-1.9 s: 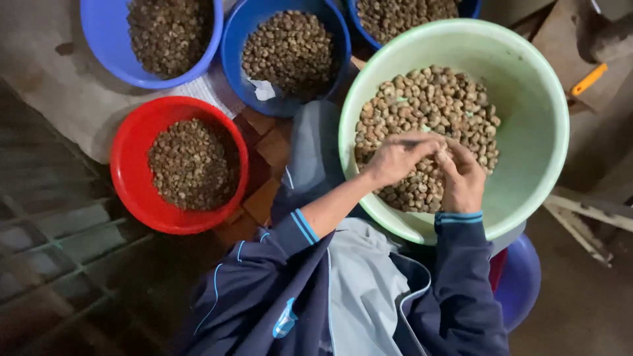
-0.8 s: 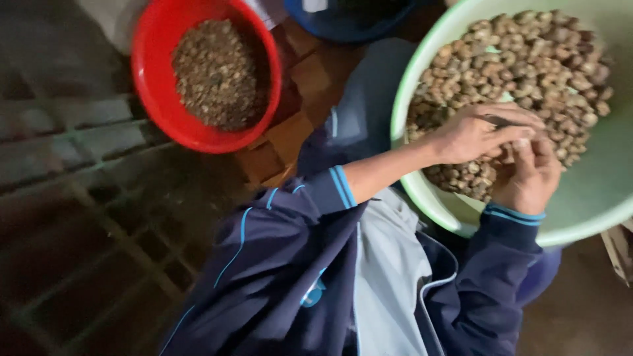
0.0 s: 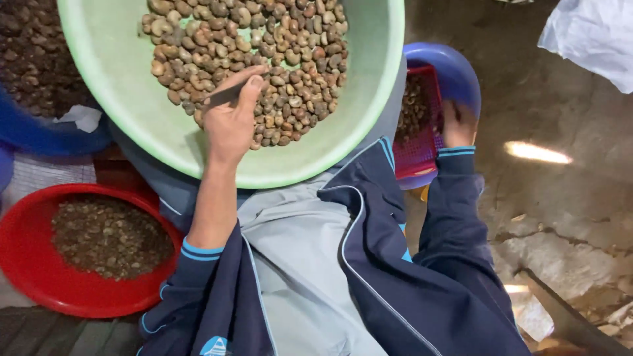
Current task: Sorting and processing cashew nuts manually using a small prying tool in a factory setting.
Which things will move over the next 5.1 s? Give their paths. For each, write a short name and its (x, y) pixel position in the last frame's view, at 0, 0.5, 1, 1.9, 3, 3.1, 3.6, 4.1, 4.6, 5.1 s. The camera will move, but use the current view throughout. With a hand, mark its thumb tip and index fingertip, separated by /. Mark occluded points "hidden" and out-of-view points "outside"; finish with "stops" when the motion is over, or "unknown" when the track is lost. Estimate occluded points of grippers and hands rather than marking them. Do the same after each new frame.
small flat metal prying blade: (226, 96) (219, 96) (222, 100) (229, 108) (210, 110) (213, 112) (227, 105) (215, 107) (206, 103) (210, 102)
cashew nut: hidden hidden hidden (271, 79) (255, 83) (256, 80) (270, 77) (430, 80) hidden hidden
left hand: (255, 80)/(263, 70) (239, 80)/(247, 69) (241, 82)/(247, 66) (250, 87)/(257, 69) (243, 86)/(245, 76) (241, 86)/(241, 75) (257, 86)/(257, 74) (250, 92)/(251, 78) (236, 88)/(239, 76) (236, 88)/(237, 78)
right hand: (442, 101)/(446, 104) (313, 77)/(309, 62) (279, 90)/(282, 83) (275, 79)/(277, 61) (256, 96)/(262, 71) (259, 92)/(264, 71) (277, 79)/(272, 75) (428, 85)/(430, 81) (413, 70)/(414, 56) (268, 92)/(263, 83)

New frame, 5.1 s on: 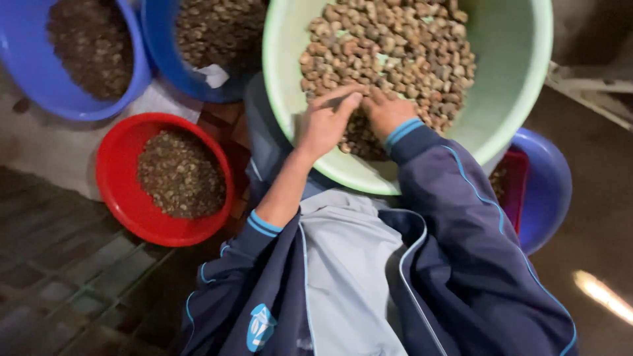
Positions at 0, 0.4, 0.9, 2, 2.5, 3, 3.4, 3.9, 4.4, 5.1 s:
small flat metal prying blade: (332, 102) (342, 107) (339, 112) (342, 107) (342, 112) (347, 110) (345, 106) (353, 111) stops
left hand: (359, 99)/(363, 91) (369, 100)/(382, 90) (371, 106)/(383, 96) (371, 107)/(377, 98) (365, 103)/(371, 96) (364, 103)/(374, 96) (368, 103)/(377, 95) (377, 104)/(387, 94) (389, 114)/(394, 108) (379, 111)/(392, 105)
right hand: (370, 112)/(369, 103) (391, 105)/(394, 93) (382, 112)/(390, 91) (533, 162)/(549, 150) (375, 131)/(376, 121) (389, 139)/(387, 130) (386, 133)/(387, 122) (392, 111)/(395, 98) (388, 118)/(396, 99) (386, 121)/(396, 99)

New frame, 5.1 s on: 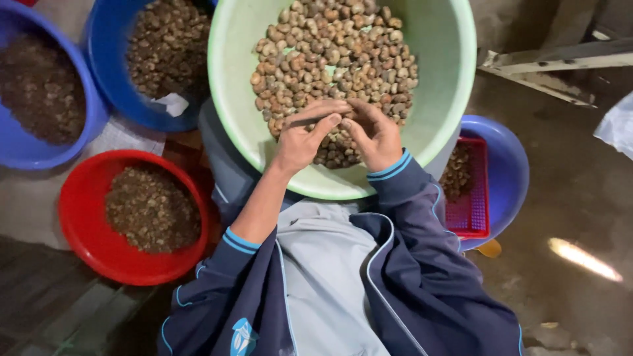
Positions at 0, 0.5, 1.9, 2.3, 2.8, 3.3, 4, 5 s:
small flat metal prying blade: (309, 121) (307, 122) (296, 120) (309, 126) (312, 130) (305, 128) (309, 128) (370, 137)
cashew nut: (345, 116) (385, 114) hidden hidden hidden hidden hidden hidden
cashew nut: hidden hidden hidden (342, 113) (353, 119) (350, 119) (358, 122) hidden
left hand: (334, 114)/(345, 106) (341, 114)/(348, 104) (324, 112)/(328, 105) (340, 121)/(345, 111) (343, 124)/(349, 115) (336, 118)/(343, 109) (341, 120)/(351, 112) (392, 141)/(407, 129)
right hand: (344, 122)/(350, 100) (390, 120)/(385, 101) (335, 131)/(334, 121) (347, 120)/(344, 110) (351, 127)/(355, 112) (349, 125)/(358, 113) (362, 128)/(353, 137) (506, 76)/(518, 59)

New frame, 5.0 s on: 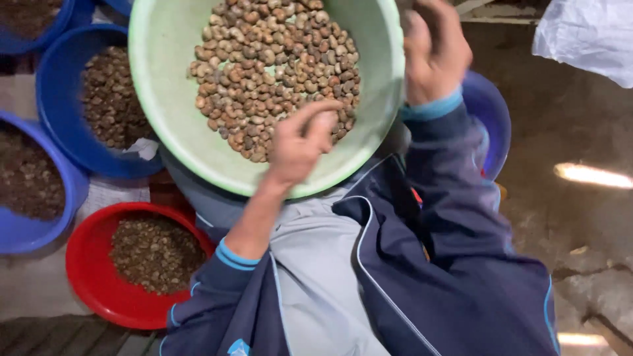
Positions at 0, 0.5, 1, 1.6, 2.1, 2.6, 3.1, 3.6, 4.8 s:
small flat metal prying blade: (307, 126) (369, 178) (293, 146) (214, 111) (245, 120) (253, 120) (274, 113) (271, 115) (250, 116)
cashew nut: hidden hidden hidden (273, 104) (285, 106) (292, 101) (316, 96) (311, 105) (349, 95)
left hand: (329, 124)/(340, 107) (384, 187)/(383, 187) (306, 158)/(314, 145) (232, 101)/(237, 94) (269, 107)/(279, 98) (281, 106)/(288, 98) (301, 100)/(305, 93) (301, 105)/(305, 100) (276, 107)/(281, 101)
right hand: (413, 24)/(417, 3) outside (247, 82)/(235, 70) (277, 108)/(274, 96) (287, 109)/(285, 90) (296, 110)/(293, 92) (312, 106)/(313, 84) (306, 116)/(311, 93) (352, 94)/(348, 84)

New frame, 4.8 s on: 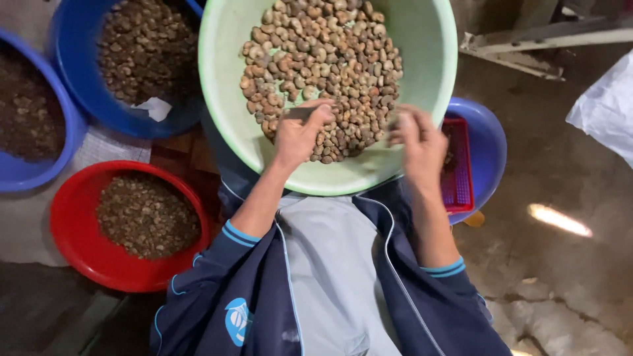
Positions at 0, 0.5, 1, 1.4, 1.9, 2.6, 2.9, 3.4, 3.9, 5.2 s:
small flat metal prying blade: (300, 114) (291, 107) (270, 110) (275, 113) (293, 113) (318, 128) (313, 123) (309, 124) (308, 123) (314, 125)
dark cashew nut: hidden hidden hidden hidden (324, 102) (353, 122) (349, 117) (351, 114) (354, 115) (356, 122)
left hand: (328, 111)/(333, 106) (307, 101)/(314, 94) (284, 97)/(291, 86) (294, 103)/(296, 93) (314, 103)/(315, 95) (346, 122)/(353, 115) (338, 118)/(349, 111) (340, 120)/(348, 112) (331, 117)/(345, 109) (343, 119)/(351, 115)
right hand: (403, 115)/(400, 105) (490, 150)/(501, 140) (303, 106)/(295, 89) (304, 134)/(298, 127) (330, 108)/(328, 102) (353, 125)/(354, 109) (352, 124)/(353, 109) (356, 121)/(352, 111) (359, 122)/(354, 113) (349, 129)/(359, 109)

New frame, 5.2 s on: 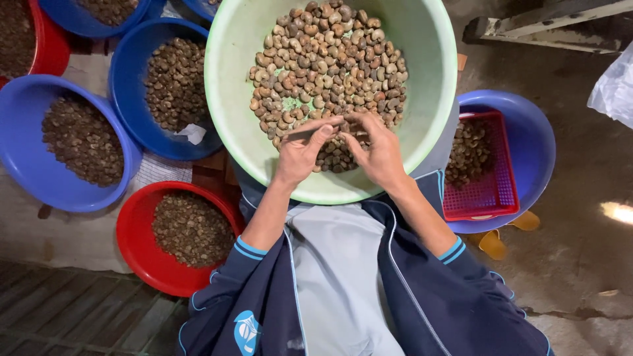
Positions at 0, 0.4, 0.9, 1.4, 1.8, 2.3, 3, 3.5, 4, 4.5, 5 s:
small flat metal prying blade: (303, 134) (310, 142) (287, 126) (290, 127) (284, 130) (292, 133) (294, 135) (295, 138) stops
dark cashew nut: (344, 128) (349, 131) (478, 126) hidden hidden hidden hidden hidden hidden hidden hidden
left hand: (330, 126)/(339, 121) (339, 134)/(346, 126) (309, 121)/(315, 115) (310, 125)/(313, 118) (302, 126)/(306, 119) (316, 120)/(324, 111) (317, 124)/(326, 115) (319, 126)/(330, 117) stops
right hand: (339, 135)/(346, 114) (349, 135)/(352, 119) (468, 131)/(486, 120) (457, 122)/(463, 110) (330, 120)/(335, 118) (337, 118)/(330, 111) (337, 129)/(338, 111) (337, 131)/(338, 113) (339, 130)/(343, 107) (343, 131)/(343, 103) (340, 132)/(343, 122)

